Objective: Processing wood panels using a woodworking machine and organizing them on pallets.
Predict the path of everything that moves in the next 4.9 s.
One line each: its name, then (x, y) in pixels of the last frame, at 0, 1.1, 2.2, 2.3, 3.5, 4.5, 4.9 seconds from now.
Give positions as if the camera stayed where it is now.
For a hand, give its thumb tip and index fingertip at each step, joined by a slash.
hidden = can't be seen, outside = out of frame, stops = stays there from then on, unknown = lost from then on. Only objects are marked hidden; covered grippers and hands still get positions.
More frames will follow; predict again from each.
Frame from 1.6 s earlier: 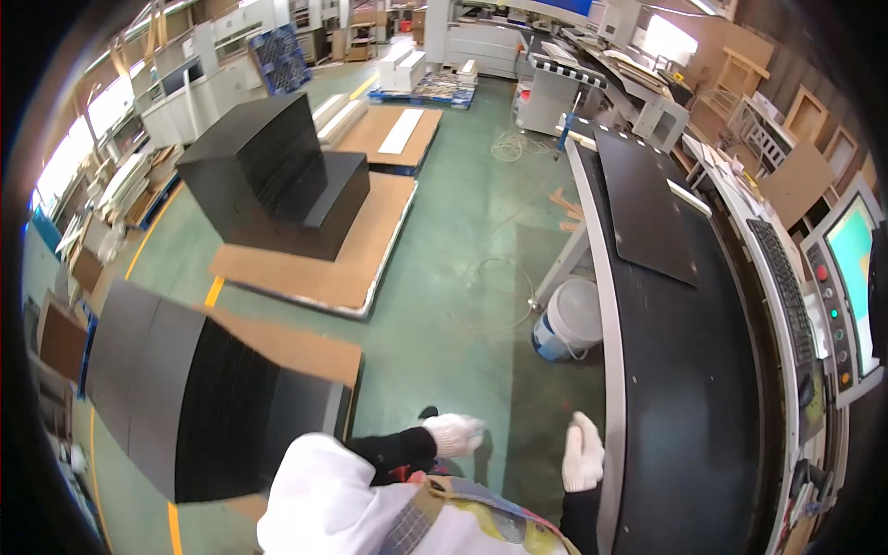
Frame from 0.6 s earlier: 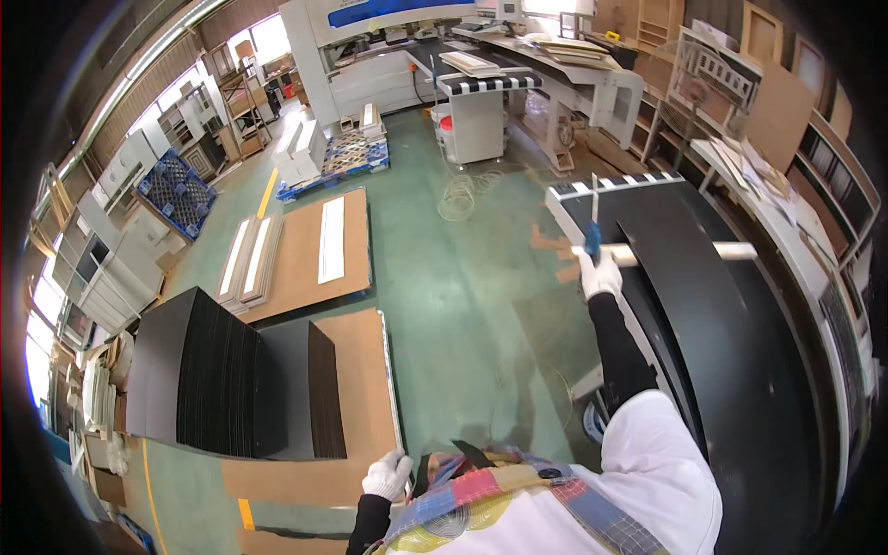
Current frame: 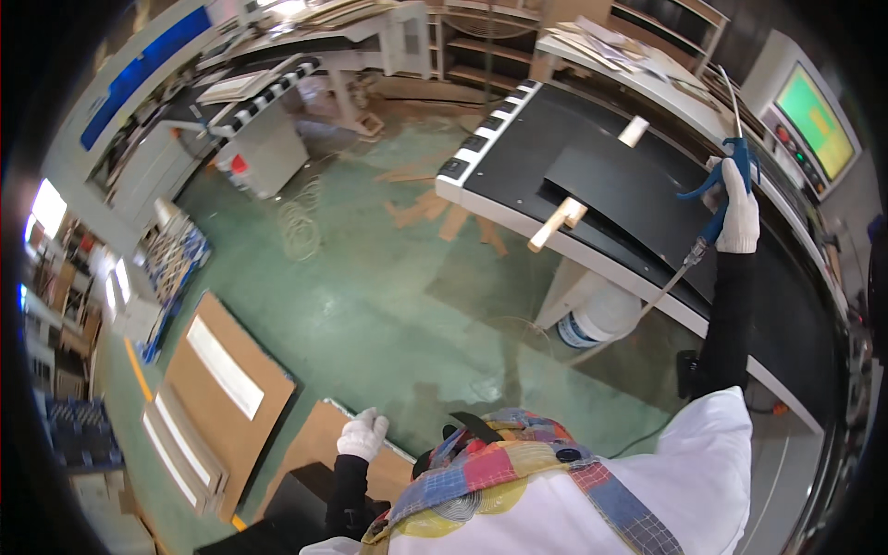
blue air blow gun: (733, 173) (738, 219) (778, 332) (780, 334) hidden hidden hidden
left hand: (385, 420)/(375, 412) (511, 318)/(518, 294) unknown
right hand: (720, 165)/(708, 166) (725, 228)/(733, 248) (766, 346)/(775, 364) (771, 349)/(779, 367) (491, 89)/(507, 82) (184, 218)/(187, 220) (177, 182)/(180, 183)

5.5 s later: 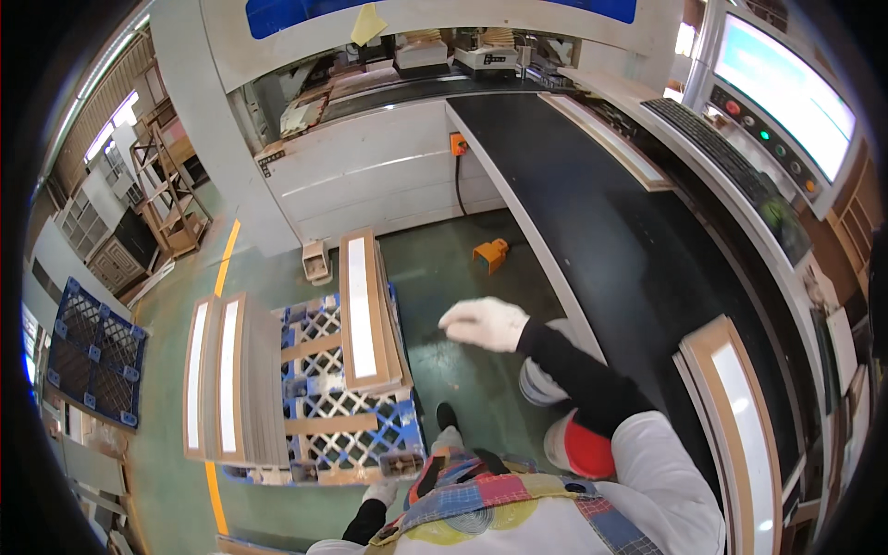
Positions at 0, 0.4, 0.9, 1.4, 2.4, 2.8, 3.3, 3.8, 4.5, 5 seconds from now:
long wood panel with white center: (604, 139) (604, 139) (599, 133) (570, 140) (566, 187) (690, 301) (753, 476) (740, 372) stops
long wood panel with white center: (361, 307) (361, 307) (361, 307) (361, 307) (361, 307) (361, 307) (361, 307) (361, 307) (362, 300) (380, 305)
left hand: (393, 489)/(395, 487) (369, 380)/(368, 380) (408, 291)/(402, 300) (420, 251)/(416, 252) (414, 160)/(421, 169) (569, 198)/(583, 222) (559, 252)/(561, 273) (473, 291)/(475, 307) (351, 332)/(345, 338) (367, 331)/(362, 339)
right hand: (452, 332)/(447, 323) (563, 169)/(565, 175) (600, 151)/(614, 151) (592, 161)/(599, 170) (509, 194)/(514, 194) (669, 342)/(683, 345) (745, 522)/(747, 521) (617, 330)/(607, 359) (395, 312)/(401, 318) (392, 311)/(397, 316)

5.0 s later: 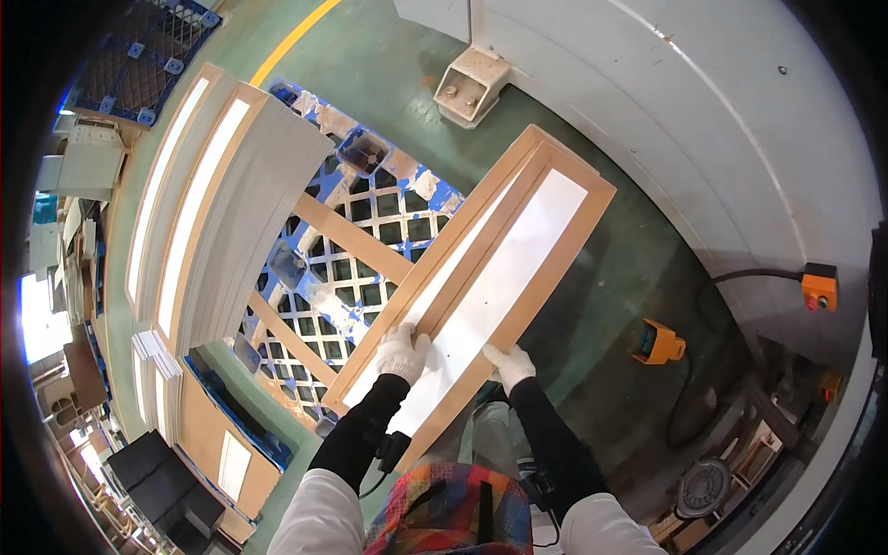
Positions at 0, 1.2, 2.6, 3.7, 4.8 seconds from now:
long wood panel with white center: (486, 305) (819, 458) (826, 433) (824, 443) (820, 446)

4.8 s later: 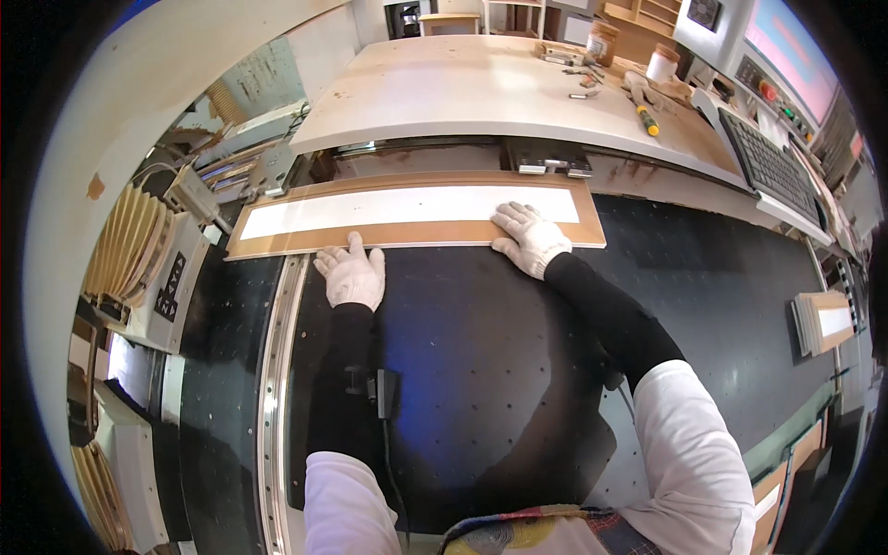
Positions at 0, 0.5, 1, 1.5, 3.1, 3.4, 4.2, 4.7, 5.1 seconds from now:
long wood panel with white center: (834, 321) (834, 321) (834, 321) (834, 321) (811, 323) (809, 324) (810, 356) (791, 355) (779, 348)
long wood panel with white center: (413, 208) (425, 193) (425, 193) (425, 193) (425, 193) (425, 193) hidden hidden hidden
stack of long wood panels with white centers: (824, 325) (824, 325) (824, 325) (824, 325) (803, 322) (803, 322) (801, 332) (781, 327) (770, 318)
left hand: (374, 252)/(348, 238) (353, 276)/(336, 261) (606, 407)/(598, 387) (761, 393)/(770, 378) (786, 297)/(762, 317) (796, 303)/(774, 317) (800, 365)/(788, 348) (791, 363)/(780, 349) (781, 370)/(777, 360)
right hand: (498, 243)/(499, 215) (469, 292)/(476, 266) unknown

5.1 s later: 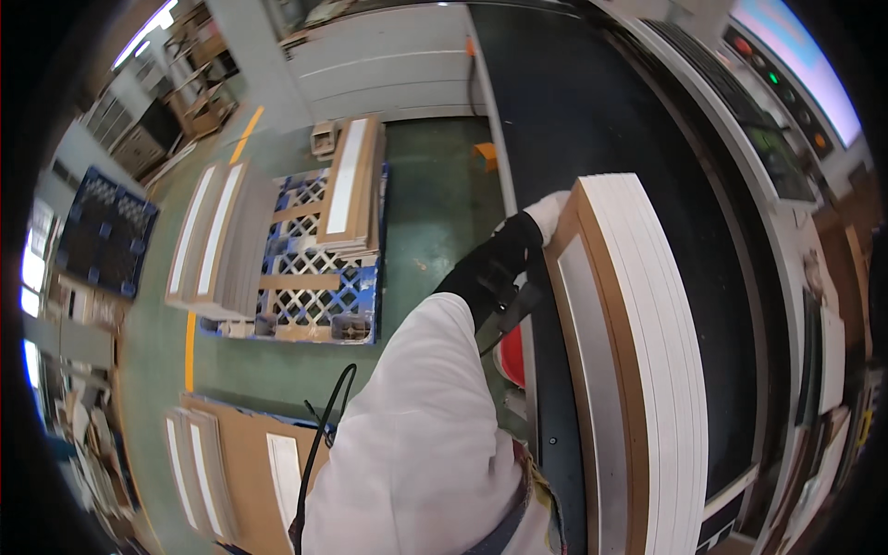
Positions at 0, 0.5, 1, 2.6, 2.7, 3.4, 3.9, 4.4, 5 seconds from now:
long wood panel with white center: (599, 375) (501, 368) (325, 364) (224, 211) (222, 218) (233, 232) (227, 242) (206, 247) (206, 247)
stack of long wood panels with white centers: (641, 364) (565, 319) (361, 329) (242, 224) (239, 233) (254, 235) (248, 243) (243, 229) (243, 229)
left hand: (579, 192)/(592, 203) (391, 191)/(416, 191) (272, 298)/(284, 297) (212, 355)/(226, 359) (211, 358)/(226, 364) (224, 331)/(231, 322) (214, 322)/(220, 312) (251, 307)/(248, 302) (252, 304)/(248, 299)
right hand: (745, 435)/(733, 430) (723, 399)/(706, 394) (604, 289)/(593, 300) (249, 148)/(263, 150) (247, 154)/(264, 152) (269, 126)/(282, 129) (261, 131)/(274, 129) (177, 265)/(183, 260) (178, 256)/(184, 255)

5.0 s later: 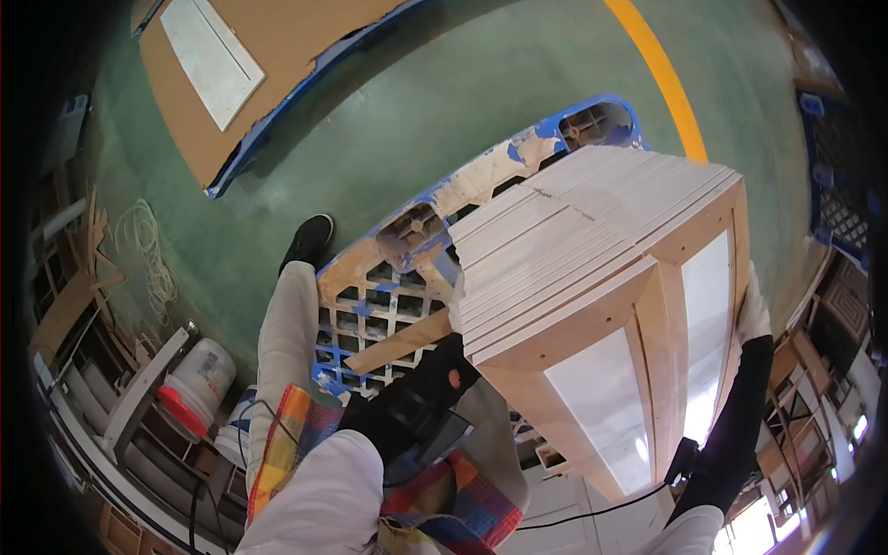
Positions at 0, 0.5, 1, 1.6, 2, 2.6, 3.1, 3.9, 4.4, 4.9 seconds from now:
long wood panel with white center: (610, 409) (610, 409) (576, 414) (583, 416) (608, 433) (681, 349) stops
left hand: (469, 270)/(494, 267) (496, 214)/(499, 228) (428, 65)/(435, 96) (462, 103)/(435, 110) (515, 212)/(480, 183) (668, 153)/(671, 83) (699, 254)/(732, 215) (717, 348)/(731, 324) (362, 477)/(405, 481) (325, 413)/(360, 389)
right hand: (750, 269)/(739, 261) (726, 416)/(730, 413) (638, 471)/(623, 464) (641, 471)/(627, 467) (656, 485)/(646, 482) (693, 430)/(691, 438) (668, 467)/(667, 474) (601, 439)/(563, 414) (261, 452)/(257, 447) (246, 527)/(250, 515)

